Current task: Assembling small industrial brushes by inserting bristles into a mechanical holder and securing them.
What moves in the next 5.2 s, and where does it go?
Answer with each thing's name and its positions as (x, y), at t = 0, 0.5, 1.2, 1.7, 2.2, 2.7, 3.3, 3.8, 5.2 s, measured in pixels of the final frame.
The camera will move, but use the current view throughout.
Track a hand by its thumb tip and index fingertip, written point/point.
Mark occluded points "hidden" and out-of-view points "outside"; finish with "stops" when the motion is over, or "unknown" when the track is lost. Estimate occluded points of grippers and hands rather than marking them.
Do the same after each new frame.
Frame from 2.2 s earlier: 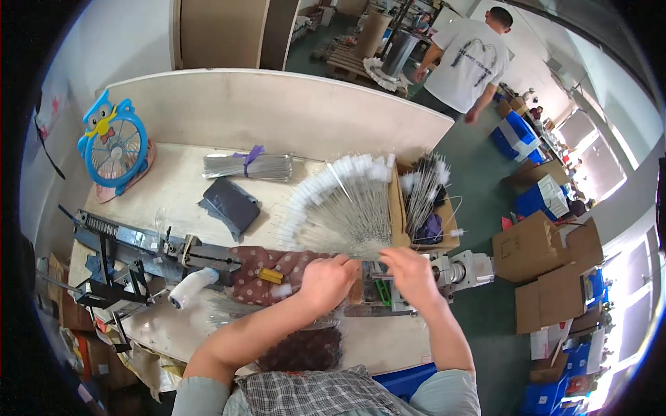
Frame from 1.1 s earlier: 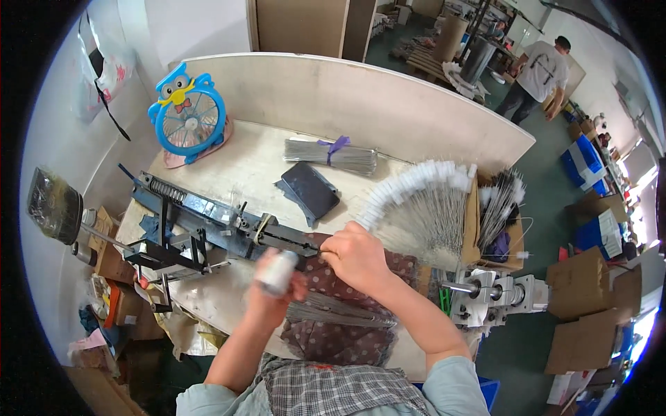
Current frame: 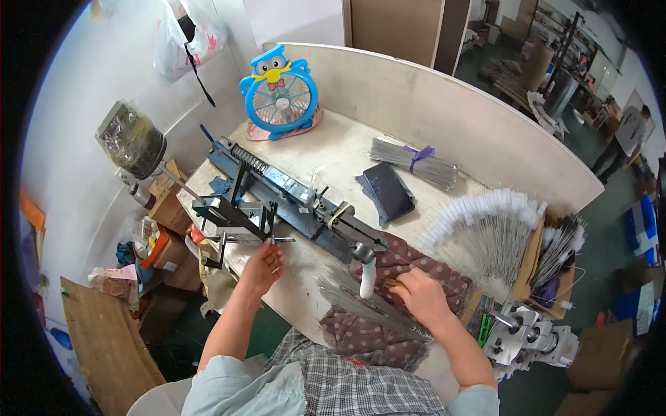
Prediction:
brass bristle holder: (392, 284) (435, 270) (405, 249) (405, 261) (397, 256) (400, 254) (402, 256) (401, 256) (391, 272)
black bristle dispenser lever: (219, 254) (219, 254) (219, 254) (219, 254) (219, 254) (219, 254) (219, 254) (219, 254) (202, 235)
white bristle tuft: hidden (383, 273) (391, 250) (397, 257) (390, 253) (397, 257) (402, 259) (400, 257) (402, 262)
left hand: (270, 241)/(276, 248) (371, 274)/(376, 277) (392, 257)/(398, 263) (379, 252)/(399, 259) (391, 259)/(396, 262) (390, 259)/(396, 262) (391, 259)/(399, 260) (395, 260)/(398, 263) (193, 237)/(203, 243)
right hand: (396, 288)/(403, 284) (442, 278)/(445, 269) (422, 259)/(425, 254) (401, 267)/(409, 252) (406, 271)/(407, 258) (408, 273)/(410, 258) (408, 274)/(416, 260) (407, 271)/(413, 256) (432, 330)/(438, 330)

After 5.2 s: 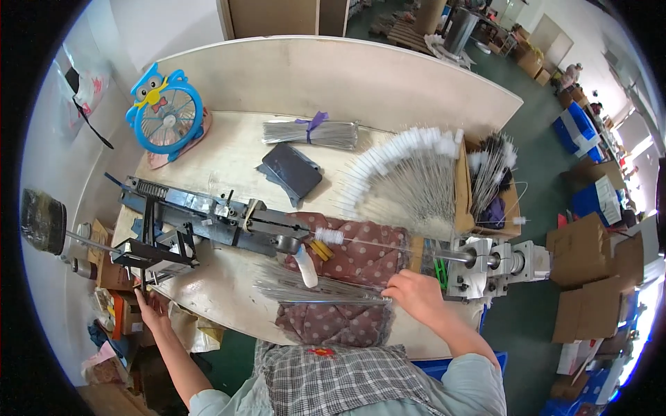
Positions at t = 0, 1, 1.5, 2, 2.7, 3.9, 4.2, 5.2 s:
white-handled clamp lever: (306, 266) (306, 266) (306, 266) (258, 252) (304, 265) (298, 265) stops
brass bristle holder: (321, 250) (321, 250) (321, 250) (321, 250) (321, 250) (326, 262) (331, 263) (370, 237)
black bristle dispenser lever: (143, 283) (155, 296) (155, 296) (155, 296) (155, 296) (160, 298) (167, 291) (167, 291)
wire brush stem: (335, 303) (399, 248) (412, 238) (305, 229) (318, 234) hidden hidden (329, 235)
white bristle tuft: hidden hidden hidden hidden hidden hidden (215, 255) (357, 240)
left hand: (137, 289)/(148, 291) (334, 280)/(355, 294) (401, 240)/(401, 233) (276, 272)/(283, 272) (312, 257)/(315, 259) (175, 295)/(174, 293) (208, 261)/(224, 262) (354, 246)/(360, 248)
right hand: (387, 292)/(394, 289) (464, 255)/(460, 247) (423, 243)/(423, 236) (314, 237)/(317, 233) (335, 251)/(335, 241) (337, 263)/(335, 254) (344, 265)/(342, 256) (380, 244)/(376, 232)

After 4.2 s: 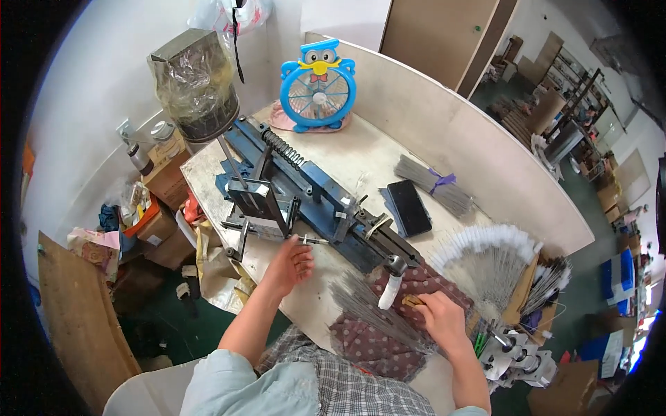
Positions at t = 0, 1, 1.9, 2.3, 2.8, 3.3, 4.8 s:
brass bristle holder: (412, 302) (453, 295) (423, 278) stops
white bristle tuft: (305, 239) (453, 295) (430, 273) (439, 273) (434, 275) stops
left hand: (296, 241)/(307, 249) (438, 297)/(439, 300) (412, 269)/(420, 283) (407, 266)/(416, 272) (421, 278)/(424, 277) (411, 273)/(420, 275) (409, 274)/(419, 274)
right hand: (420, 308)/(422, 300) (459, 304)/(460, 294) (432, 278)/(429, 274) (421, 281)/(432, 268) (433, 290)/(437, 280) (428, 288)/(434, 275) (422, 282)/(435, 268)

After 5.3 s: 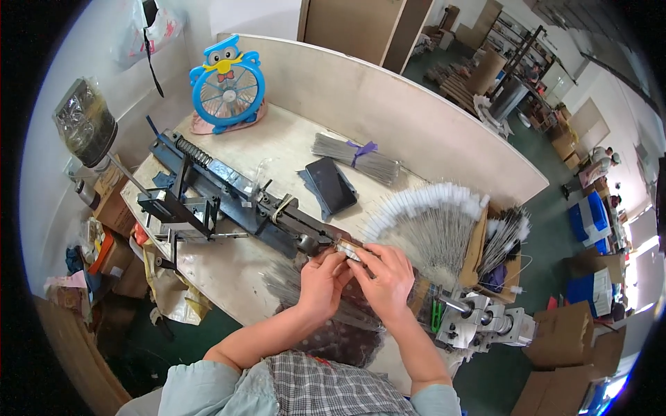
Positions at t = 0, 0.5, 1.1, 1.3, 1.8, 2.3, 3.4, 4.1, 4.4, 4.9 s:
brass bristle holder: (348, 249) (345, 254) (334, 261) (334, 261) (334, 261) (334, 261) (334, 261) (334, 261) (334, 261) (334, 273)
black bristle dispenser lever: (172, 253) (172, 253) (172, 253) (145, 241) (161, 254) stops
wire brush stem: hidden hidden hidden (333, 309) (341, 315) (348, 303) (375, 280) (328, 241) (348, 254) (348, 254)
left hand: (338, 253)/(342, 250) (308, 245)/(338, 248) (187, 251)/(195, 249) (139, 242)/(147, 248) (287, 273)/(293, 266) (297, 273)/(322, 298) (355, 295)/(360, 286) (323, 272)/(305, 282) (331, 272)/(327, 276) (226, 241)/(232, 246)
right hand: (354, 263)/(359, 252) (371, 276)/(373, 269) (376, 318)/(377, 312) (375, 321)/(375, 316) (378, 326)/(381, 323) (388, 329)/(385, 316) (390, 282)/(392, 278) (332, 250)/(336, 246) (350, 279)/(353, 273) (335, 279)/(342, 274)

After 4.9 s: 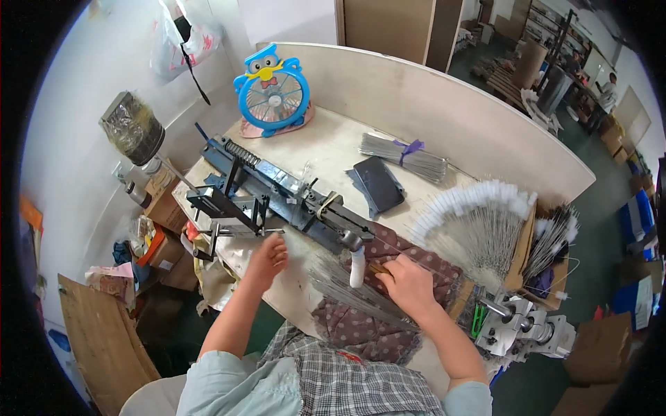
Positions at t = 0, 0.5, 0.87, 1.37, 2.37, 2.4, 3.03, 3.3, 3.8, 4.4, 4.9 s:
brass bristle holder: (380, 269) (393, 267) (422, 263) (406, 240) (387, 240) (387, 240) (390, 244) stops
white bristle tuft: hidden hidden (418, 257) (397, 242) (388, 238) stops
left hand: (277, 236)/(282, 240) (302, 250)/(308, 254) (409, 264)/(414, 271) (381, 247)/(388, 252) (380, 245)/(387, 246) (380, 246)/(386, 245) (378, 246)/(383, 248) (372, 246)/(386, 247) (371, 247)/(385, 246) (385, 249)/(388, 244) (387, 251)/(388, 245)
right hand: (381, 275)/(387, 271) (408, 271)/(409, 260) (430, 268)/(432, 257) (416, 253)/(417, 245) (395, 255)/(398, 241) (394, 256)/(397, 243) (394, 260)/(397, 244) (390, 258)/(398, 242) (389, 255)/(393, 240) (398, 260)/(398, 245) (400, 260)/(401, 248)

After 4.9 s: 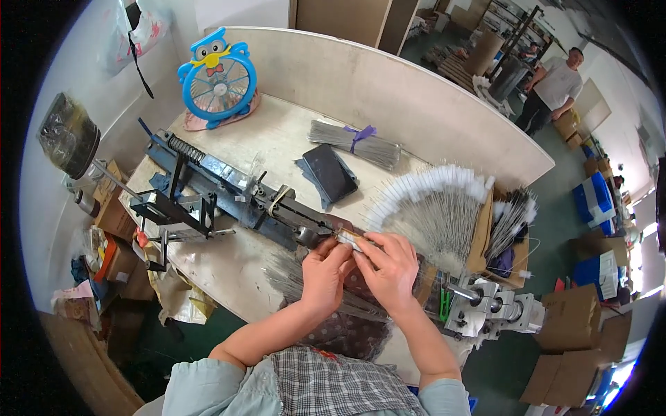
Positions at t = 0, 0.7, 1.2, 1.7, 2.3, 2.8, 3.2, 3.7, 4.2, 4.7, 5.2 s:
white-handled clamp lever: hidden hidden (326, 267) (326, 267) (342, 272) (290, 244) (290, 244) (290, 244) (288, 248) (323, 268) (317, 264)
brass bristle holder: (349, 239) (349, 243) (340, 251) (340, 251) (340, 251) (340, 251) (340, 251) (340, 251) (340, 251) (340, 251) (337, 266)
black bristle dispenser lever: (162, 256) (162, 256) (162, 256) (153, 245) (162, 254) stops
wire brush stem: hidden hidden (406, 268) (406, 268) (406, 268) (406, 268) (375, 266) hidden hidden hidden hidden
wire brush stem: hidden hidden hidden (354, 296) (370, 306) (396, 296) (432, 236) (382, 265) (325, 233) (342, 240) (388, 262)
white bristle tuft: (349, 241) (358, 247) (372, 251) (372, 251) (372, 251) (372, 251) (360, 263) hidden hidden hidden hidden
left hand: (347, 245)/(346, 238) (310, 236)/(342, 239) (257, 257)/(261, 247) (146, 249)/(153, 249) (351, 266)/(351, 269) (353, 313)/(361, 321) (429, 274)/(429, 270) (370, 289)/(375, 278) (290, 238)/(307, 255) (328, 260)/(328, 261) (265, 242)/(263, 242)
right hand: (361, 253)/(362, 240) (373, 267)/(376, 257) (378, 310)/(379, 303) (393, 311)/(398, 312) (402, 310)/(405, 307) (483, 314)/(482, 304) (463, 272)/(463, 265) (408, 273)/(408, 271) (332, 238)/(335, 236) (363, 260)/(363, 249) (338, 271)/(344, 263)

